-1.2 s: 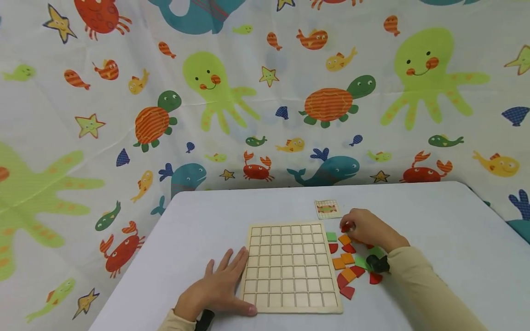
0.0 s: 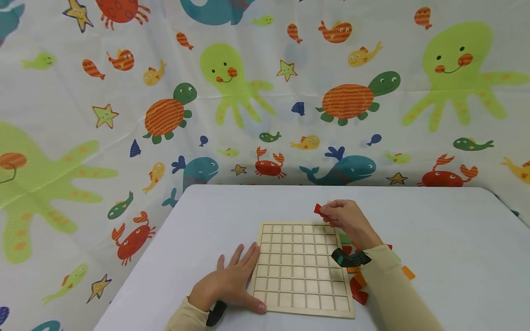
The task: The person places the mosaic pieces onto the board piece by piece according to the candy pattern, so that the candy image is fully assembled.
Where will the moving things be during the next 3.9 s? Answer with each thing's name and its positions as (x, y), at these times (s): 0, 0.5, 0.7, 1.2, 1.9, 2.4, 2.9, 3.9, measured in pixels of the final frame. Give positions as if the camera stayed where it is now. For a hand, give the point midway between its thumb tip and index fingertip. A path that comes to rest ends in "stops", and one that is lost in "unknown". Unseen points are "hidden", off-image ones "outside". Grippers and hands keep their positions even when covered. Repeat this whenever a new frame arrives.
red quarter-circle tile: (319, 210) (287, 217) (277, 221) (266, 235) (263, 245) stops
right hand: (317, 211) (285, 219) (275, 223) (264, 237) (265, 245) (264, 245) (285, 227) (352, 229)

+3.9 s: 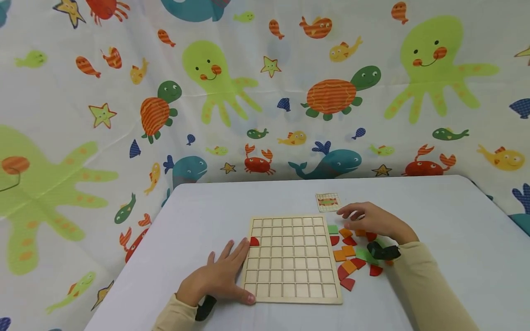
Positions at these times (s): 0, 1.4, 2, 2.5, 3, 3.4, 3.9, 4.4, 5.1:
orange square tile: (345, 233) (337, 221) (317, 225) (300, 229) (279, 229) (266, 235) (256, 246) (252, 251) (251, 252)
right hand: (337, 223) (332, 220) (313, 224) (295, 227) (276, 228) (263, 232) (253, 244) (249, 249) (251, 250)

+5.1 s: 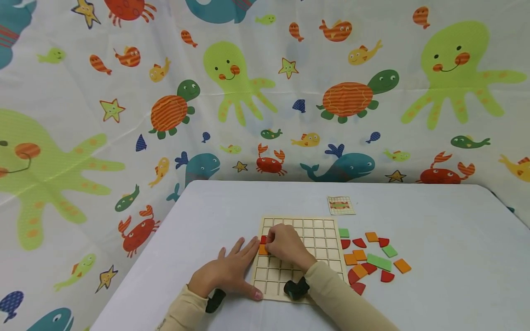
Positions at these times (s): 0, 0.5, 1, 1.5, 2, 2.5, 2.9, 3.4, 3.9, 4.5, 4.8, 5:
red quarter-circle tile: (346, 244) (346, 244) (346, 244) (346, 244) (346, 244) (345, 243) (346, 243) (346, 241) (341, 239) (328, 240) (319, 242) (311, 242)
right hand: (264, 248) (263, 246) (278, 226) (312, 223) (336, 230) (341, 245) (339, 246) (341, 241) (336, 239) (325, 240) (317, 241) (309, 241)

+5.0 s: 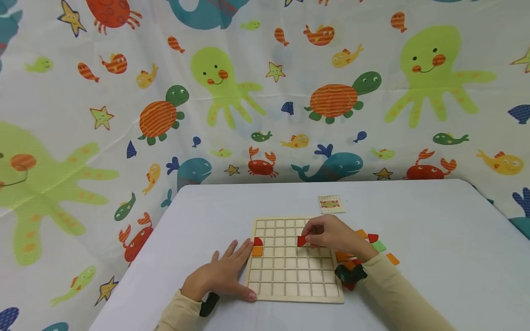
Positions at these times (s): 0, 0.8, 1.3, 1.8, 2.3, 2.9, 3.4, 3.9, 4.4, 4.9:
red quarter-circle tile: (301, 241) (270, 244) (261, 250) (256, 260) stops
right hand: (300, 240) (269, 243) (259, 249) (255, 257) (253, 259) (254, 259) (255, 258) (254, 241) (278, 232) (310, 219)

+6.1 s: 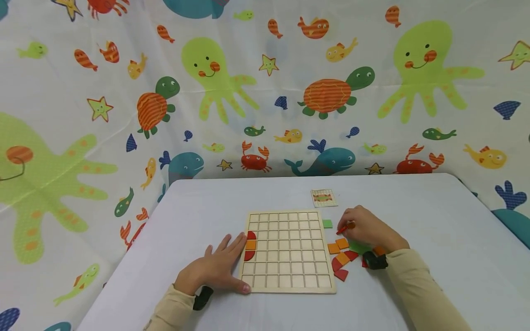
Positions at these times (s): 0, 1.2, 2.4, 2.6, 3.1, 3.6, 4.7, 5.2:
red quarter-circle tile: (341, 231) (325, 213) (276, 218) (270, 221) (265, 229) (259, 235) stops
right hand: (336, 235) (322, 215) (269, 219) (265, 220) (259, 226) (255, 232) (256, 236) (270, 230)

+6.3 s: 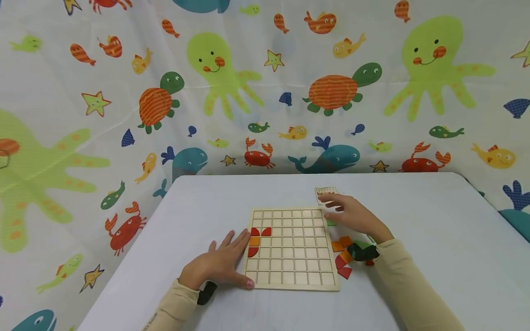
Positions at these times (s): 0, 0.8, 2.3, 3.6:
green square tile: (330, 222) (330, 221) (322, 218) (286, 230)
right hand: (316, 207) (327, 220) (320, 215) (283, 228)

